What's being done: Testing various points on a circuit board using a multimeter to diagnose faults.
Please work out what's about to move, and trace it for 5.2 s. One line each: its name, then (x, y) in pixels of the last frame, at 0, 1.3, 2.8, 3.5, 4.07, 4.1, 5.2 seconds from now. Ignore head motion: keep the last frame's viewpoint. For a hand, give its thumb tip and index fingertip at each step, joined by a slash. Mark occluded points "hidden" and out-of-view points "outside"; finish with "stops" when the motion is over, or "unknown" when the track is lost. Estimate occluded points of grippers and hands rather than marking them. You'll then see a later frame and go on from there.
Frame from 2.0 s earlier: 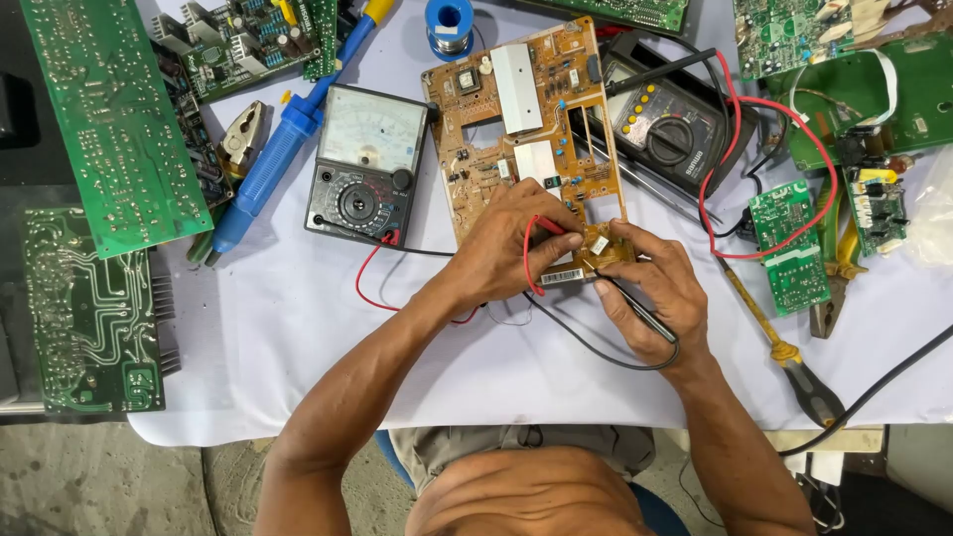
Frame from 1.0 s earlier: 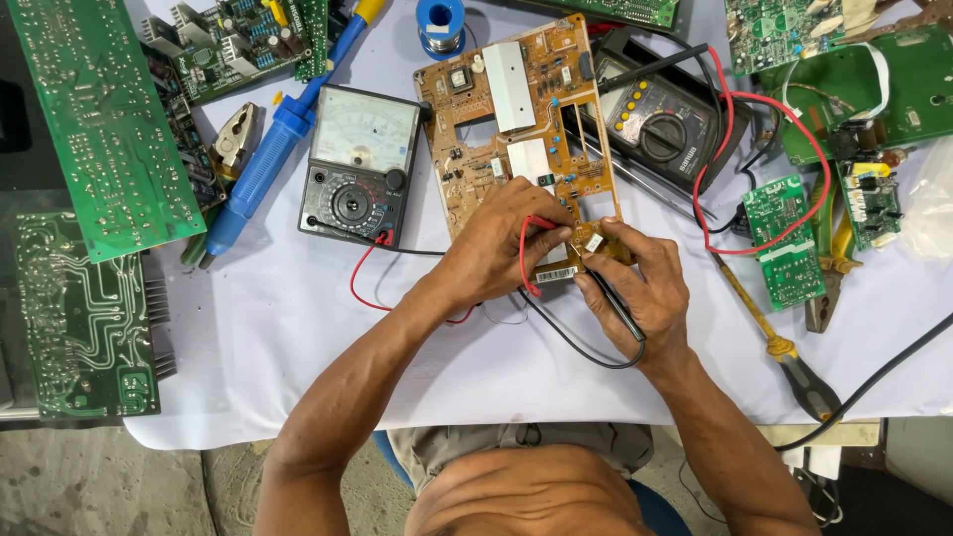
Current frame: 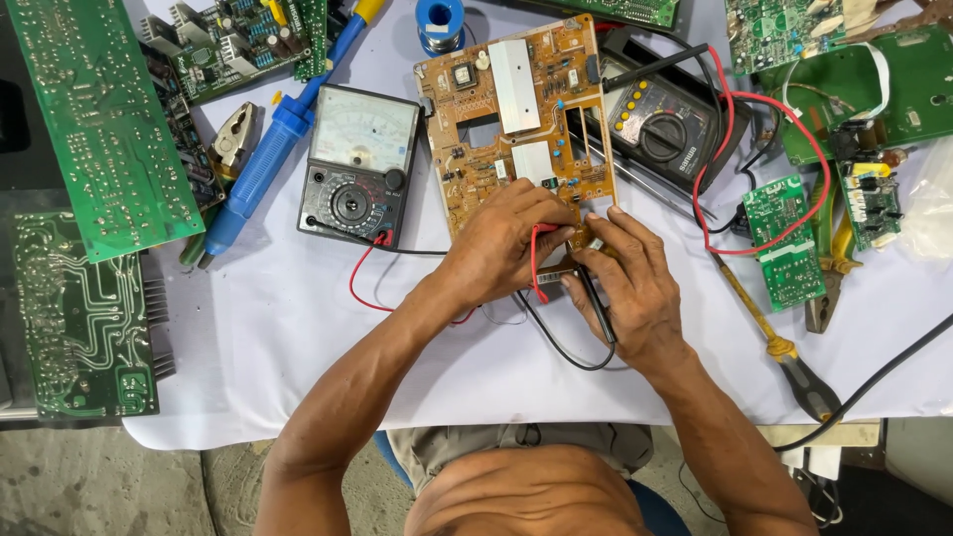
red multimeter probe: (548, 228) (542, 219) (544, 210) (538, 208) (542, 207) (542, 206) (536, 193)
black multimeter probe: (594, 302) (627, 265) (636, 249) (644, 248) (621, 244) stops
left hand: (567, 231)/(577, 226) (563, 219)/(575, 216) (564, 210)/(576, 205) (568, 205)/(579, 197) (565, 201)/(576, 196) (566, 202)/(577, 196) (559, 188)/(565, 181)
right hand: (563, 270)/(575, 252) (587, 240)/(595, 226) (589, 226)/(591, 218) (606, 216)/(609, 210) (587, 217)/(589, 201) (585, 217)/(587, 201) (591, 208)/(593, 199)

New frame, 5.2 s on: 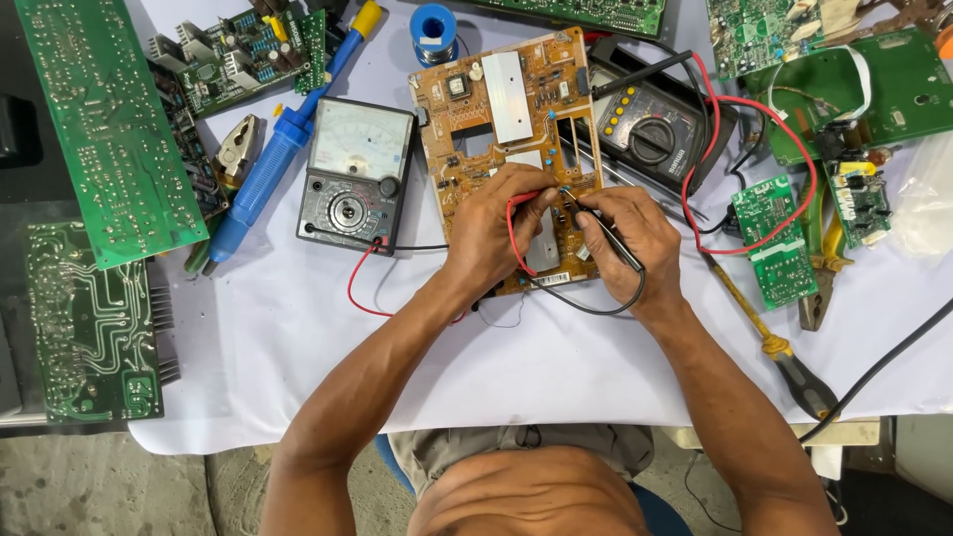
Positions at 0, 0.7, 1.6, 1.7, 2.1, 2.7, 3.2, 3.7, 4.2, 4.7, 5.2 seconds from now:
orange circuit board: (517, 164) (517, 167) (516, 170) (515, 170) (514, 174) (508, 180) (553, 149) (541, 153) (554, 156) (561, 157) (565, 158)
red multimeter probe: (529, 197) (534, 193) (521, 184) (520, 183) (518, 185) (453, 169) (440, 180) (442, 173) (460, 177) (476, 188) (485, 194)
black multimeter probe: (614, 238) (582, 250) (602, 221) (601, 220) (600, 229) (626, 200) (669, 213) (624, 228) (550, 192) (611, 158) (595, 143)
left hand: (551, 191)/(557, 184) (556, 189)/(559, 183) (542, 176)/(548, 174) (542, 176)/(548, 174) (541, 178)/(548, 174) (478, 157)/(475, 144) (455, 170)/(460, 151) (454, 156)/(461, 144) (492, 169)/(484, 153) (506, 178)/(505, 159) (510, 182)/(512, 163)
right hand: (583, 210)/(584, 201) (560, 220)/(567, 206) (562, 192)/(564, 186) (562, 192)/(564, 186) (559, 192)/(564, 186) (596, 177)/(593, 155) (659, 179)/(662, 154) (601, 193)/(601, 162) (519, 168)/(525, 157) (562, 147)/(563, 149) (544, 142)/(553, 148)

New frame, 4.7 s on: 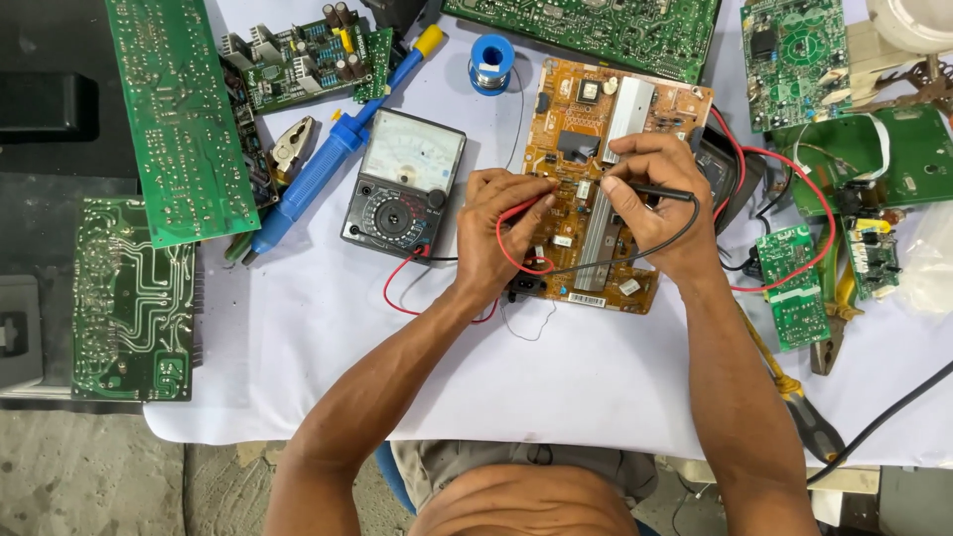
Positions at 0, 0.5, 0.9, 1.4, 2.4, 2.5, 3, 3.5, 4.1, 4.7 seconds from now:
red multimeter probe: (524, 205) (531, 212) (524, 202) (520, 204) (519, 200) (522, 203) (524, 204) (509, 187) (502, 181) (509, 191)
black multimeter probe: (657, 191) (640, 176) (649, 198) (647, 207) (656, 194) (658, 196) (651, 210) (651, 206) (626, 220) (601, 230)
left hand: (554, 199)/(556, 181) (556, 203)/(560, 186) (556, 199)/(557, 187) (557, 203)/(556, 190) (555, 203)/(555, 194) (556, 201)/(556, 191) (556, 206)/(556, 196) (539, 193)/(539, 188) (528, 186)/(531, 188) (536, 192)/(535, 196)
right hand: (611, 176)/(610, 178) (592, 169)/(599, 176) (594, 192)/(597, 195) (602, 196)/(599, 196) (604, 191)/(602, 196) (604, 194)/(602, 199) (600, 208)/(603, 212) (601, 203)/(603, 200) (579, 211)/(582, 202) (559, 223)/(562, 219)

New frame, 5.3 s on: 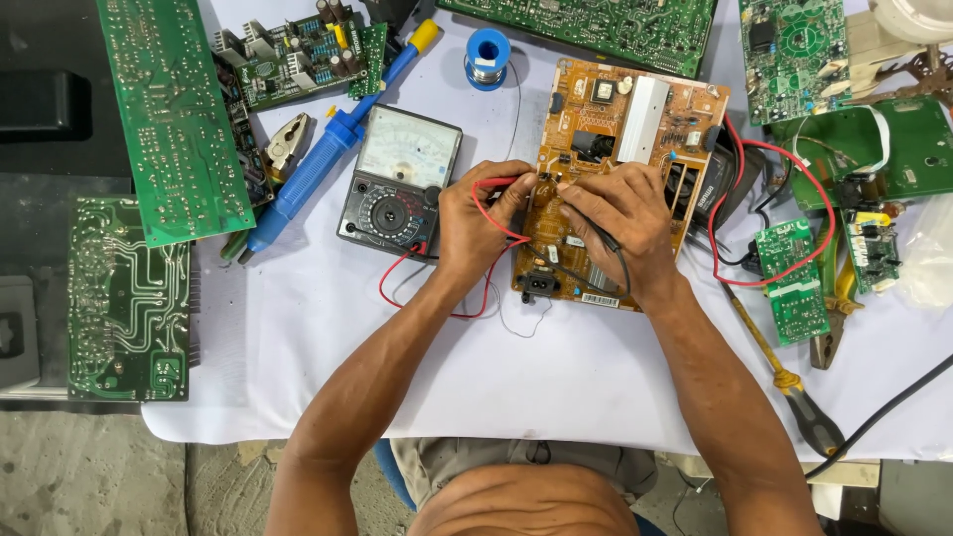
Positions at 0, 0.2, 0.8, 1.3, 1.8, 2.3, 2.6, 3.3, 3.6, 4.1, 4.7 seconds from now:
black multimeter probe: (596, 228) (594, 229) (604, 202) (619, 208) (617, 208) (624, 200) (626, 193) (620, 187) (622, 189) (632, 191) (642, 200)
left hand: (533, 173)/(530, 167) (533, 173)/(531, 166) (542, 174)/(537, 161) (549, 176)/(545, 161) (549, 175)/(546, 160) (550, 177)/(549, 162) (549, 177)/(545, 161) (542, 177)/(543, 164) (544, 178)/(545, 163) (547, 180)/(548, 165) (550, 182)/(551, 171)
right hand: (560, 204)/(557, 194) (559, 203)/(555, 194) (577, 185)/(579, 167) (580, 191)/(584, 183) (579, 190)/(581, 182) (585, 181)/(586, 170) (584, 178)/(585, 165) (581, 170)/(579, 164) (580, 174)/(580, 167) (589, 179)/(585, 172) (597, 186)/(595, 187)

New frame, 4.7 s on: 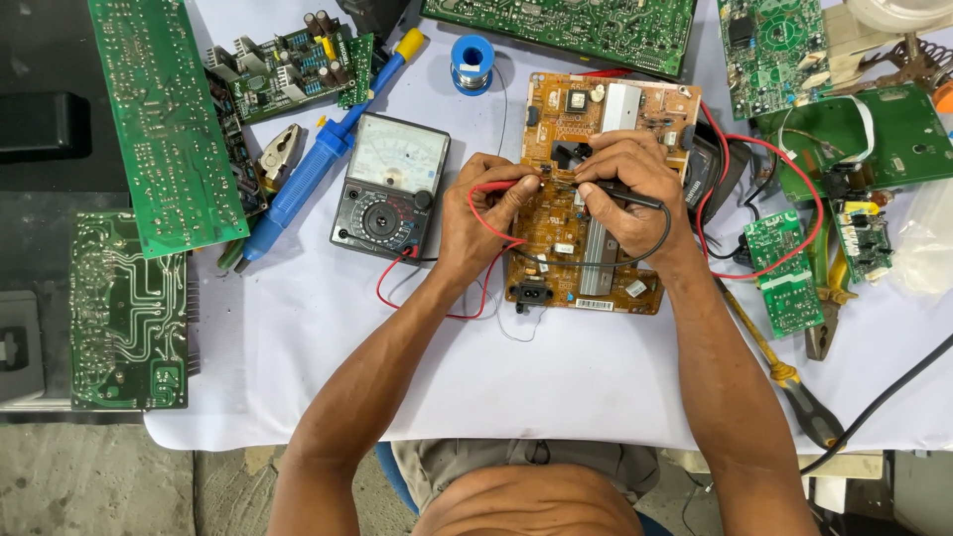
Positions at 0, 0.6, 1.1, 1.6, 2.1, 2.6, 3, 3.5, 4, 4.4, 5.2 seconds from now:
red multimeter probe: (500, 185) (526, 196) (521, 197) (523, 197) (517, 200) (526, 209) (523, 208) (518, 206) (531, 218) (530, 219) (537, 242)
black multimeter probe: (627, 195) (630, 207) (632, 204) (630, 204) (650, 207) (622, 225) (631, 225) (634, 224) (640, 216) (652, 219) (626, 207)
left hand: (535, 180)/(536, 170) (554, 190)/(555, 181) (551, 191)/(553, 181) (550, 192)/(553, 181) (550, 195)/(551, 185) (556, 205)/(558, 196) (554, 205)/(556, 195) (551, 206)/(553, 194) (565, 224)/(566, 212) (567, 224)/(568, 210) (569, 244)/(581, 230)
right hand: (581, 183)/(580, 184) (581, 200)/(583, 188) (581, 196)/(582, 188) (582, 196)/(582, 189) (594, 199)/(598, 195) (579, 212)/(587, 206) (584, 219)/(587, 211) (583, 224)/(589, 215) (590, 218)/(593, 209) (600, 220)/(602, 213) (595, 213)/(604, 213)

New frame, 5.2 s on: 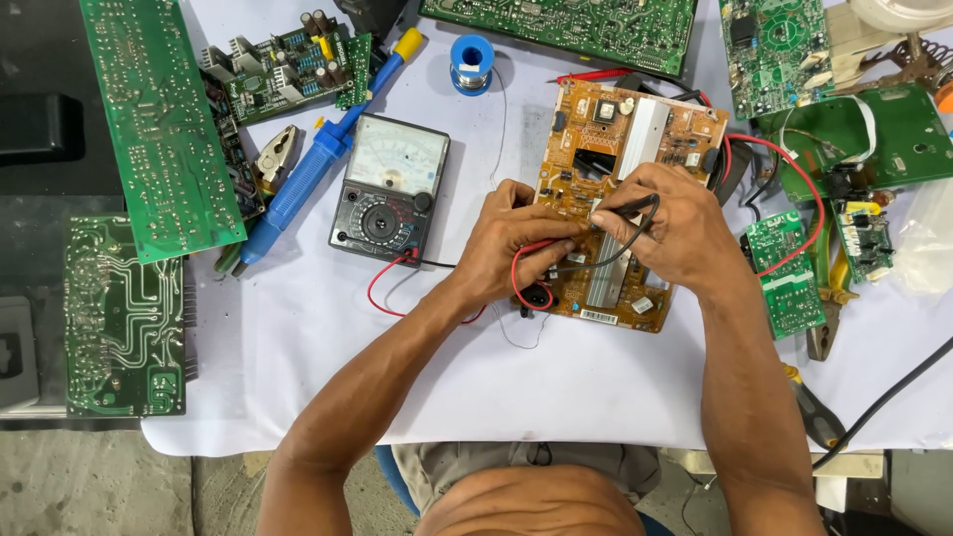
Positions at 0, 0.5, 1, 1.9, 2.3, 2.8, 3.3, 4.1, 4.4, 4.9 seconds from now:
red multimeter probe: (539, 244) (537, 250) (535, 242) (538, 238) (537, 237) (533, 237) (532, 239) (527, 228) stops
black multimeter probe: (628, 208) (638, 195) (642, 194) (634, 228) (637, 264) (644, 268) (635, 273) (649, 255) (635, 256) (631, 262)
left hand: (571, 246)/(583, 232) (567, 248)/(580, 238) (572, 235)/(580, 223) (571, 243)/(576, 233) (572, 243)/(580, 231) (571, 245)/(575, 240) (571, 250)/(574, 245) (566, 229)/(574, 223) (567, 231)/(574, 219) (567, 227)/(578, 212)
right hand: (597, 215)/(606, 215) (600, 207)/(596, 207) (598, 201)/(592, 197) (593, 231)/(598, 233) (600, 250)/(602, 244) (596, 263)/(599, 260) (597, 263)/(598, 260) (604, 242)/(602, 233) (596, 241)/(595, 230) (596, 243)/(596, 234)

